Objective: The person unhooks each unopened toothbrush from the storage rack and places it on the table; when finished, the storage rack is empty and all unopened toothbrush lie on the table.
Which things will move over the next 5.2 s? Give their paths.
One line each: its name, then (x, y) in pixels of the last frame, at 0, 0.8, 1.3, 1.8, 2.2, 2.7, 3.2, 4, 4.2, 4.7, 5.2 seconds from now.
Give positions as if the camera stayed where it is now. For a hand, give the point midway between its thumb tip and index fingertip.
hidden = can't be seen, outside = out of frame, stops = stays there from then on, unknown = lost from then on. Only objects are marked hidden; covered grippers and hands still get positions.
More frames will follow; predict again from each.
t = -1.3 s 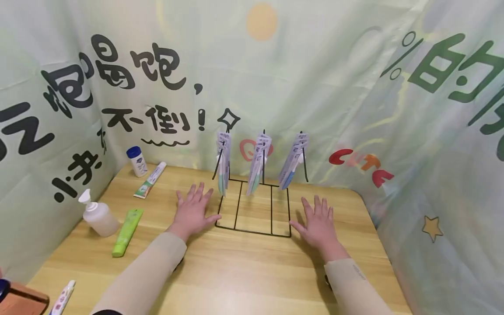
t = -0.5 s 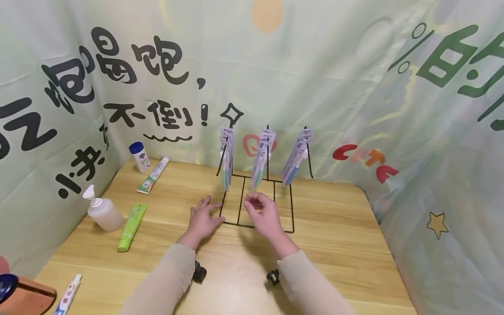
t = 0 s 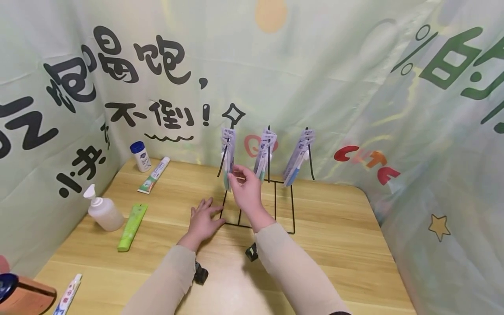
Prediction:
packaged green toothbrush: (228, 164) (226, 167) (248, 186) (317, 215) (316, 202) stops
packaged green toothbrush: hidden hidden (227, 159) (227, 159) (227, 159) (227, 159) (227, 159) (227, 159) (227, 160) (241, 180) (310, 225)
right hand: (234, 170) (232, 165) (253, 187) (317, 207) (315, 194) (314, 194) (252, 192) (232, 155) (234, 157) (248, 177) (319, 212)

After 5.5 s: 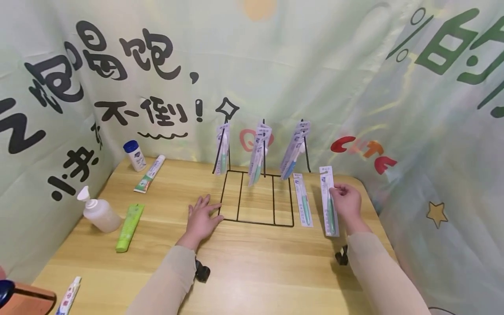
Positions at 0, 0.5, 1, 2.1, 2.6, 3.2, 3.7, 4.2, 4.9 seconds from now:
packaged green toothbrush: (329, 201) (318, 200) stops
packaged green toothbrush: (223, 150) (223, 150) (223, 150) (221, 153) (230, 166) (321, 212) (340, 198) (337, 202) (337, 202)
right hand: (338, 188) (330, 189) (295, 190) (227, 160) (239, 173) (330, 212) (350, 195) (338, 189) (268, 166)

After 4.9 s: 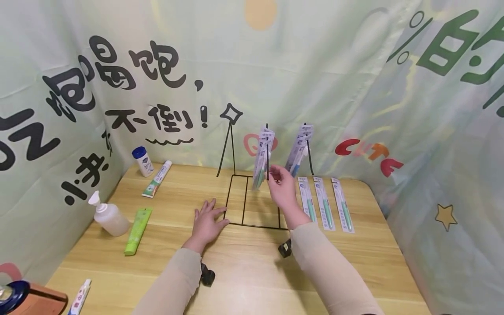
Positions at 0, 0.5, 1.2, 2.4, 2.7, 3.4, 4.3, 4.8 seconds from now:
packaged green toothbrush: (260, 164) (259, 166) (275, 174) (361, 206) stops
packaged purple toothbrush: hidden hidden (261, 157) (261, 157) (261, 157) (261, 157) (261, 161) (277, 172)
right hand: (272, 170) (266, 171) (283, 179) (374, 203) (362, 188) (275, 160) (270, 161) (288, 172)

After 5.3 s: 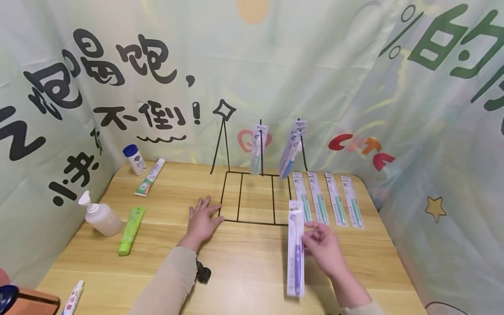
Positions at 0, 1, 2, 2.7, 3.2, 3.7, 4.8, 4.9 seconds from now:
packaged purple toothbrush: (295, 249) (299, 273) stops
packaged green toothbrush: (257, 151) (257, 151) (260, 151) (261, 158) (283, 207) (330, 269) (323, 280) (323, 280)
right hand: (307, 232) (310, 254) (265, 148) (270, 154) (293, 200) (337, 247) (324, 204) (320, 186)

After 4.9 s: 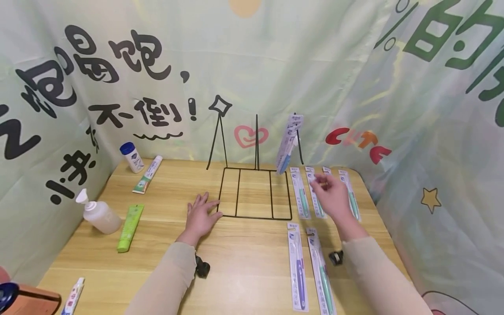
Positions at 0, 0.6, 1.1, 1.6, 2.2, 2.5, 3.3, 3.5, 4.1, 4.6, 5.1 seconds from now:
packaged blue toothbrush: (287, 150) (286, 150) (285, 151) (286, 153) (310, 173) (335, 219) (345, 272) stops
right hand: (317, 180) (299, 148) (297, 145) (300, 146) (324, 165) (346, 203) (351, 249) (349, 230) (312, 146) (302, 140) (303, 141)

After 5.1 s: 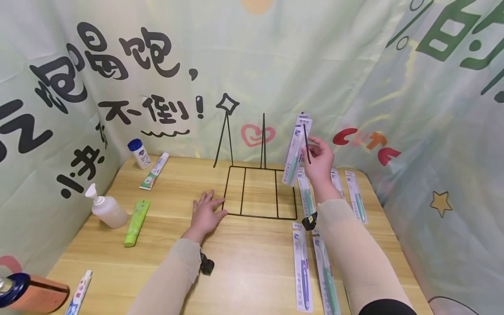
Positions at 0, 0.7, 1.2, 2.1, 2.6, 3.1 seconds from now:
packaged green toothbrush: (296, 152) (352, 201) (380, 277) hidden hidden hidden
right hand: (310, 141) (367, 189) (382, 252) (337, 173) (310, 132) (306, 133)

